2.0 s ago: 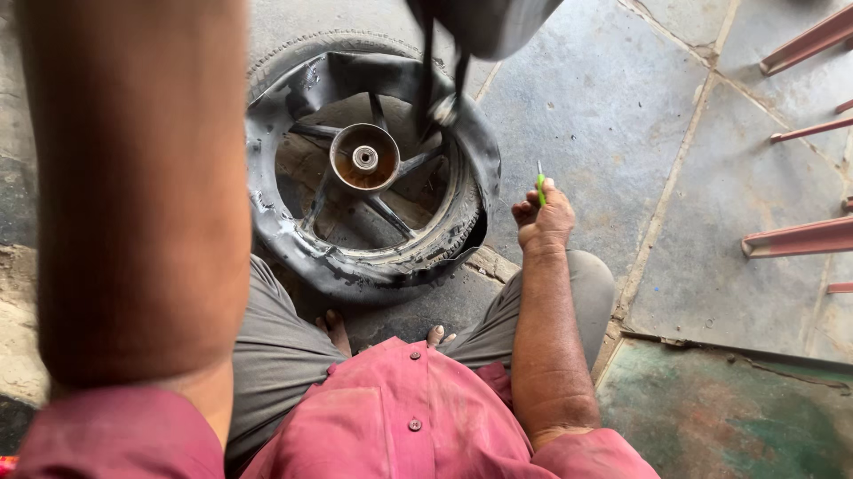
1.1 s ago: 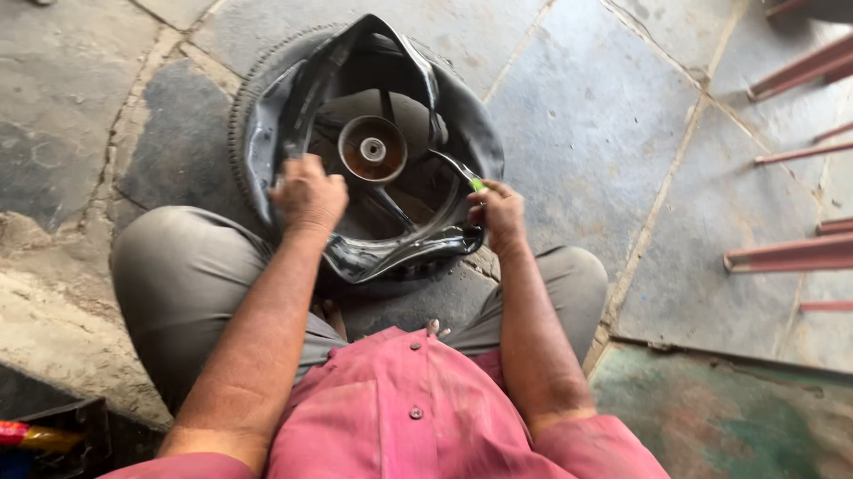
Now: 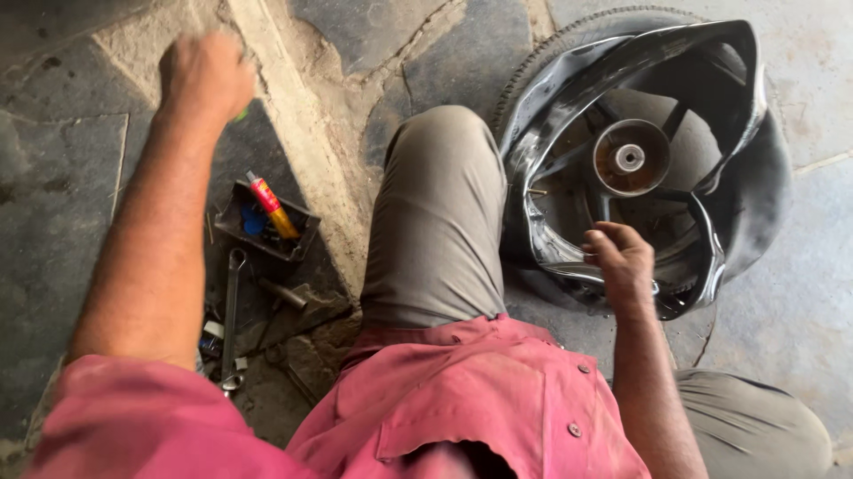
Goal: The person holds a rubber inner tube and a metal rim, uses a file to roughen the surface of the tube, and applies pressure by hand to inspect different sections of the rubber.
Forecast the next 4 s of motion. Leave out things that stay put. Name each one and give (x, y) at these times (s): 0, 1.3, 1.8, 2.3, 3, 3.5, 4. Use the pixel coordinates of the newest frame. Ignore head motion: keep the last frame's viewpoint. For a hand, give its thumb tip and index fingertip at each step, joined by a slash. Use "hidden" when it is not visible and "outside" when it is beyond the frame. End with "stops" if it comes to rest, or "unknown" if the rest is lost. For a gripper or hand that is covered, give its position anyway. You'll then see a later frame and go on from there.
shiny black rubber inner tube: (633, 166) (638, 165) (632, 162) (683, 129) (770, 79) outside outside
small green-handled screwdriver: (241, 113) hidden hidden (407, 48) (407, 48) hidden hidden
left hand: (249, 68)/(236, 70) (472, 121)/(461, 119) (479, 137)/(469, 137) (464, 127)/(453, 129) (436, 100)/(429, 110) outside outside
right hand: (595, 233)/(595, 224) (515, 254)/(535, 242) (516, 258)/(540, 244) (554, 217)/(576, 201) (640, 102)/(651, 88) outside outside

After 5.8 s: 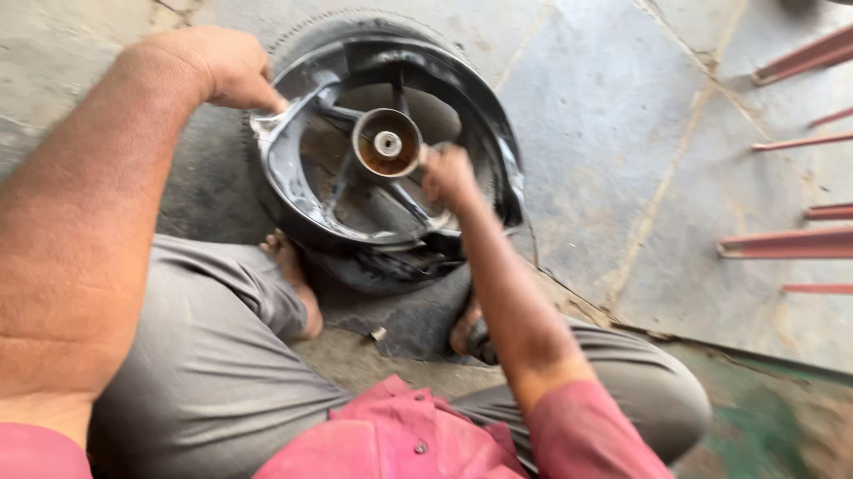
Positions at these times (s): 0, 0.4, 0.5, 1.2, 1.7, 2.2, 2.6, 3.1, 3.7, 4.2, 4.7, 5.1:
shiny black rubber inner tube: (386, 146) (396, 155) (396, 154) (434, 162) (411, 197) (422, 193) (421, 202) (416, 201) (425, 202) (419, 216) (417, 208) (411, 211)
left hand: (282, 104)/(267, 79) (272, 99)/(247, 81) (274, 98)/(248, 80) (385, 173)/(363, 199) (409, 194)/(399, 214) (414, 188)/(431, 193) (428, 218)/(395, 234) (416, 212)/(401, 232) (409, 199)/(417, 210) (398, 190)/(405, 212) (394, 200)/(415, 202) (377, 187)/(395, 194)
right hand: (422, 148)/(427, 159) (400, 246)/(393, 225) (393, 256)/(391, 234) (483, 207)/(464, 187) (465, 237)/(436, 226) (470, 230)/(449, 233) (472, 225)/(464, 231) (465, 235)/(448, 237) (473, 224)/(455, 230) (466, 233)/(459, 238) (468, 234)/(450, 225) (462, 246)/(446, 221)

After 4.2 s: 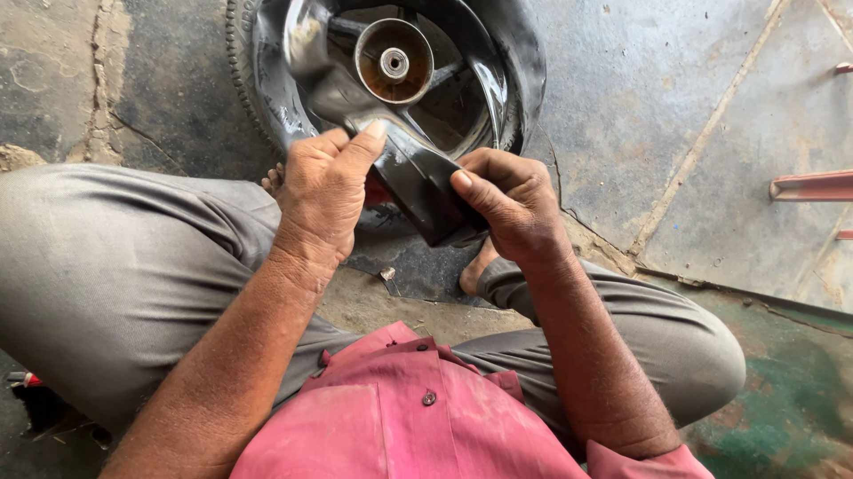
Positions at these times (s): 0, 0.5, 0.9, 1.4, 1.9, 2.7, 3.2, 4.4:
shiny black rubber inner tube: (407, 153) (400, 140) (394, 145) (397, 158) (427, 146) (444, 65) (396, 103) (381, 113)
left hand: (381, 118)/(390, 148) (367, 125)/(396, 132) (348, 109)/(373, 121) (335, 100)/(350, 105) (411, 186)/(424, 147) (417, 107)/(420, 90) (400, 120)/(408, 155) (367, 120)/(389, 122)
right hand: (462, 178)/(454, 184) (464, 178)/(444, 166) (455, 192)/(439, 162) (473, 229)/(467, 212) (507, 135)/(429, 155) outside (449, 124)/(431, 107) (515, 93)/(500, 72)

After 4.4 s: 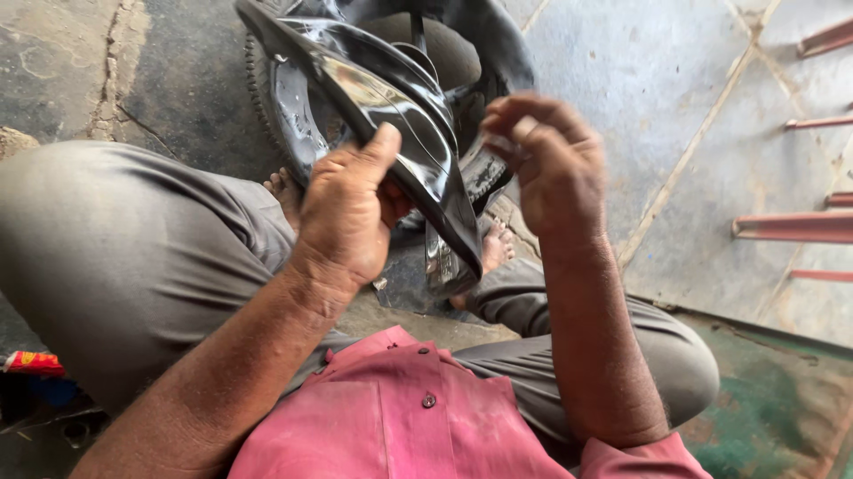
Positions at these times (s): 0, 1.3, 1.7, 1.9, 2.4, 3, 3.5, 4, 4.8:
shiny black rubber inner tube: (400, 126) (347, 87) (362, 102) (363, 102) (413, 129) (391, 94) (390, 95) (396, 124) (398, 114)
left hand: (387, 132)/(406, 135) (402, 144)/(425, 159) (410, 148)/(433, 165) (406, 150)/(430, 166) (397, 137)/(419, 151) (391, 131)/(415, 159) (375, 125)/(386, 168) (364, 117)/(398, 136) (403, 144)/(428, 169)

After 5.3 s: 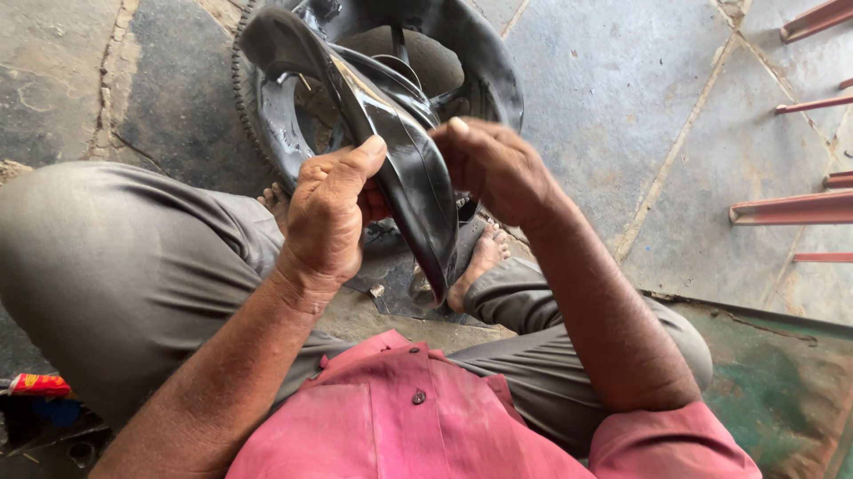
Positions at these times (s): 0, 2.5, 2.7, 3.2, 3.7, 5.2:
shiny black rubber inner tube: (397, 140) (386, 103) (385, 136) (381, 109) (367, 95) (424, 53)
left hand: (372, 146)/(398, 169) outside outside (345, 306)/(356, 282) (376, 151)/(389, 159) (409, 21)/(431, 33)
right hand: (461, 129)/(422, 149) (418, 150)/(417, 154) (396, 155)/(399, 164) (483, 86)/(466, 95) (462, 77)/(451, 86) (473, 86)/(461, 94)

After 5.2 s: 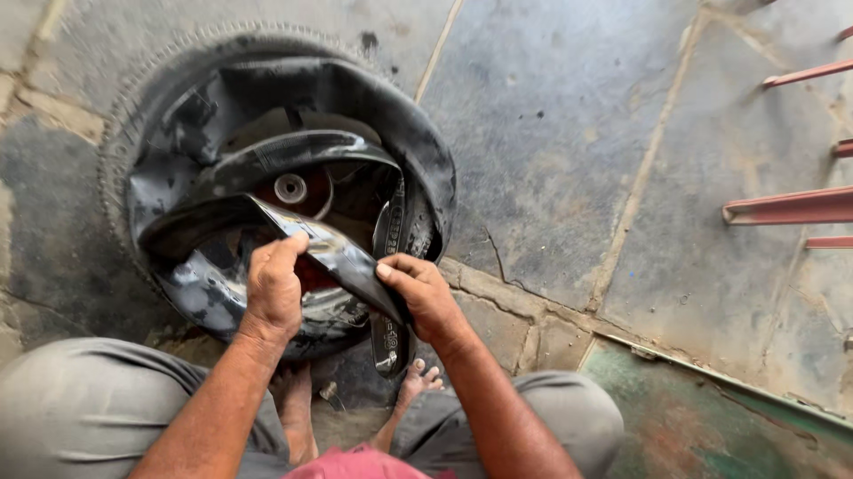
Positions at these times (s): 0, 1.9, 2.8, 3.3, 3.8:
shiny black rubber inner tube: (327, 246) (236, 254) (241, 267) (246, 264) (258, 261)
left hand: (300, 232)/(328, 235) outside outside outside outside
right hand: (387, 263)/(377, 267) (259, 312)/(247, 295) (276, 349)/(280, 342) (266, 346)/(272, 337) (267, 339)/(273, 330)

